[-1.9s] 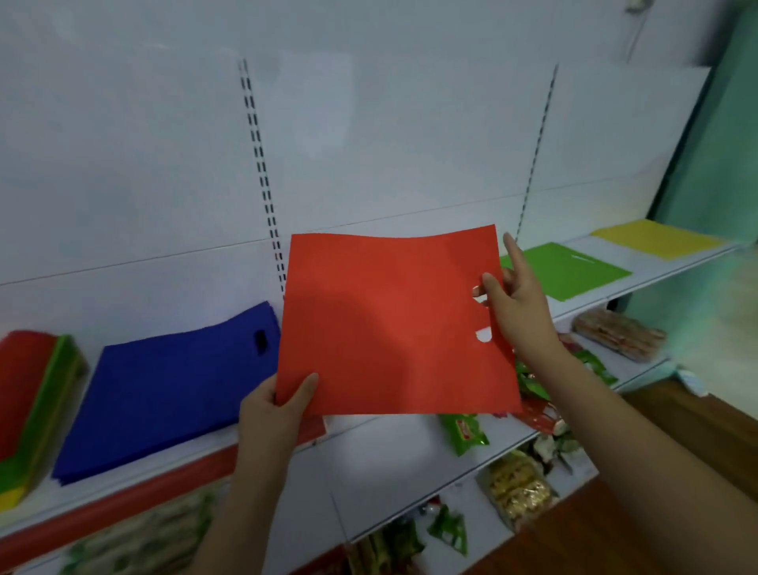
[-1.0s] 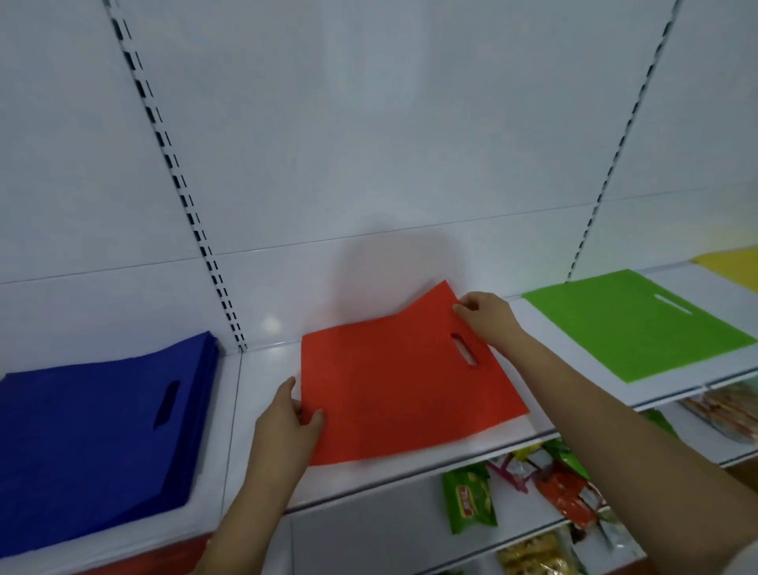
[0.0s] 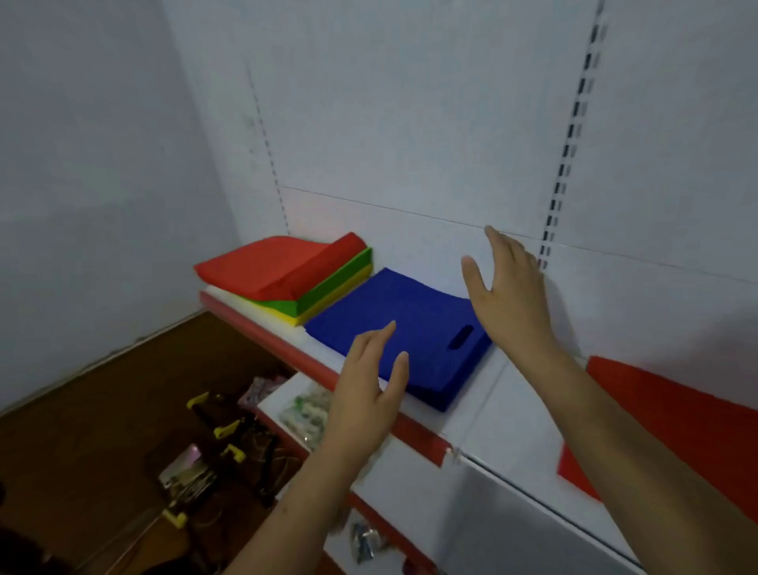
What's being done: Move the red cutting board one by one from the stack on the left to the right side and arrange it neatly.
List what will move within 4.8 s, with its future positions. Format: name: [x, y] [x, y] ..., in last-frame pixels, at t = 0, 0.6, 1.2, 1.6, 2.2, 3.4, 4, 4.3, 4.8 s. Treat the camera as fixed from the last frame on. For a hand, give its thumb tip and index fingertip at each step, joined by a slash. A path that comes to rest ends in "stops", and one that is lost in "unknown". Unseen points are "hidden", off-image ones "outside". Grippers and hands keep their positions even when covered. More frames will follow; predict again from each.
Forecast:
red flat bag with handle slot: [278, 264] [278, 264] [278, 264] [277, 262] [306, 257] [713, 483] [752, 498] [752, 498] hidden
left hand: [408, 351]/[395, 317] [188, 297]/[192, 281] [244, 264]/[237, 251] [241, 268]/[250, 267] [279, 252]/[293, 241] [599, 424]/[569, 430] [629, 428]/[605, 392] [540, 393]/[523, 354] [247, 303]/[248, 274]
right hand: [468, 258]/[491, 228] [269, 223]/[293, 205] [322, 249]/[346, 240] [324, 248]/[335, 248] [389, 246]/[395, 235] outside outside [610, 300]/[611, 279] [293, 227]/[312, 208]

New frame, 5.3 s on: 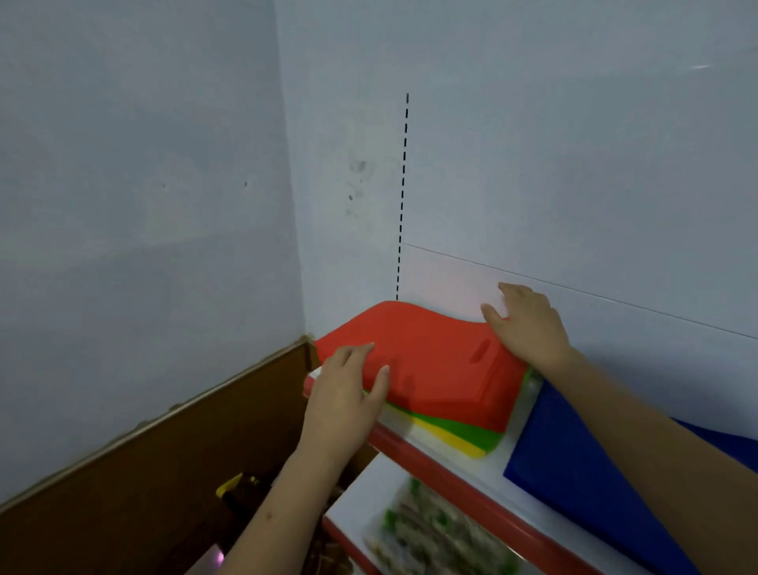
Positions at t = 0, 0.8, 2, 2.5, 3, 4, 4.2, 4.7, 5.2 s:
red flat bag with handle slot: [420, 358] [421, 351] outside outside outside outside stops
left hand: [386, 364]/[373, 339] [361, 337]/[370, 331] outside outside outside outside outside/[705, 521] [427, 429]/[400, 388] [368, 347]/[336, 331]
right hand: [485, 305]/[501, 285] [489, 329]/[495, 332] unknown

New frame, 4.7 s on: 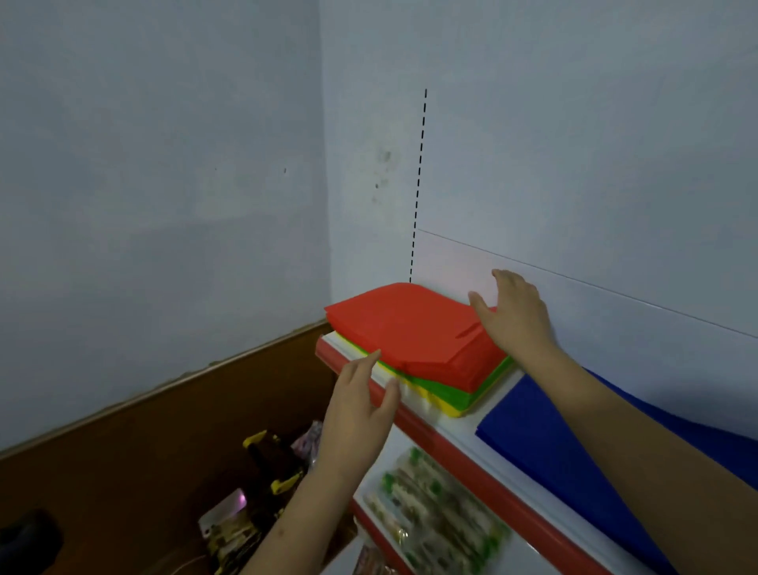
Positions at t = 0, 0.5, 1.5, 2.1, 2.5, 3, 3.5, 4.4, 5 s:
red flat bag with handle slot: [415, 328] [415, 328] [595, 410] outside outside outside outside stops
left hand: [397, 373]/[382, 341] [371, 316]/[346, 302] [494, 337]/[496, 322] outside outside outside outside [396, 394]/[379, 358] [373, 318]/[355, 304]
right hand: [473, 292]/[497, 271] [478, 311]/[501, 315] outside unknown

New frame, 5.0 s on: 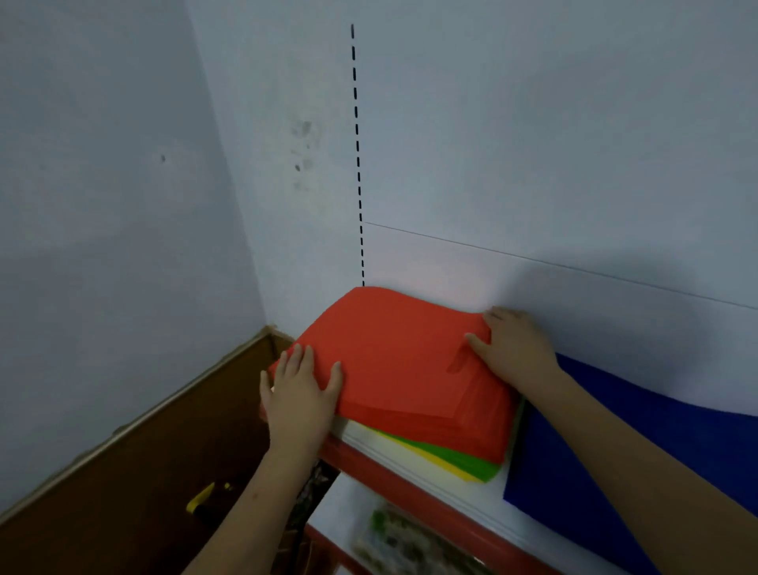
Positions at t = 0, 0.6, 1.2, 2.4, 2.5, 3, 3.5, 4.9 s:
red flat bag with handle slot: [397, 362] [417, 315] outside outside outside outside hidden hidden
red flat bag with handle slot: hidden [440, 374] [440, 374] [440, 374] [440, 374] [440, 374] [440, 374] [412, 348]
left hand: [336, 360]/[305, 341] [356, 313]/[356, 281] outside outside outside outside outside/[616, 567] [345, 335]/[350, 315]
right hand: [465, 334]/[485, 317] [524, 304]/[508, 318] unknown

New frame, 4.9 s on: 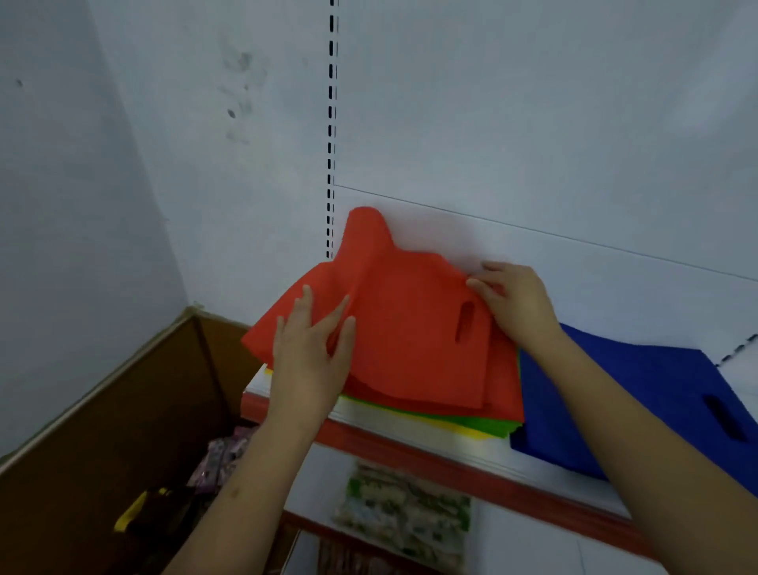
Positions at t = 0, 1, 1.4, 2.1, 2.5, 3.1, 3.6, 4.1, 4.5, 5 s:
red flat bag with handle slot: [409, 320] outside outside outside outside stops
red flat bag with handle slot: [278, 322] [278, 322] [278, 322] [278, 322] [278, 322] [278, 322] [278, 322] [278, 322] [407, 331] [411, 327]
left hand: [351, 315]/[348, 292] outside outside outside outside outside [568, 497]/[514, 440] [339, 320]/[301, 301] [323, 328]/[307, 314] [331, 346]/[327, 331]
right hand: [471, 280]/[469, 283] outside outside outside outside outside [553, 296]/[546, 257] [439, 299]/[457, 291] [447, 294]/[456, 294] [444, 308]/[459, 300]

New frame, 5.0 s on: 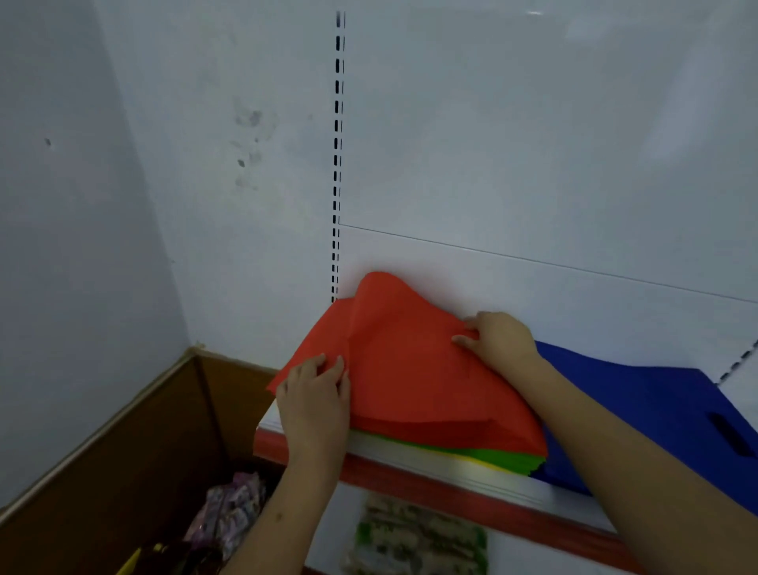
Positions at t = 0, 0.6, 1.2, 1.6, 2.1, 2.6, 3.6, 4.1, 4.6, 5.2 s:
red flat bag with handle slot: [420, 356] [528, 368] outside outside outside outside hidden hidden hidden outside
red flat bag with handle slot: [317, 341] [317, 341] [317, 341] [317, 341] [317, 341] [317, 341] [317, 341] [317, 341] [408, 359] [505, 357]
left hand: [342, 378]/[337, 364] [481, 376]/[439, 323] outside outside outside outside [595, 459]/[549, 411] [372, 379]/[335, 359] [356, 374]/[339, 366] [436, 365]/[400, 323]
right hand: [449, 337]/[462, 329] [603, 310]/[593, 331] outside outside outside outside [574, 316]/[579, 275] [469, 340]/[486, 319] [473, 346]/[471, 340] [616, 335]/[590, 324]

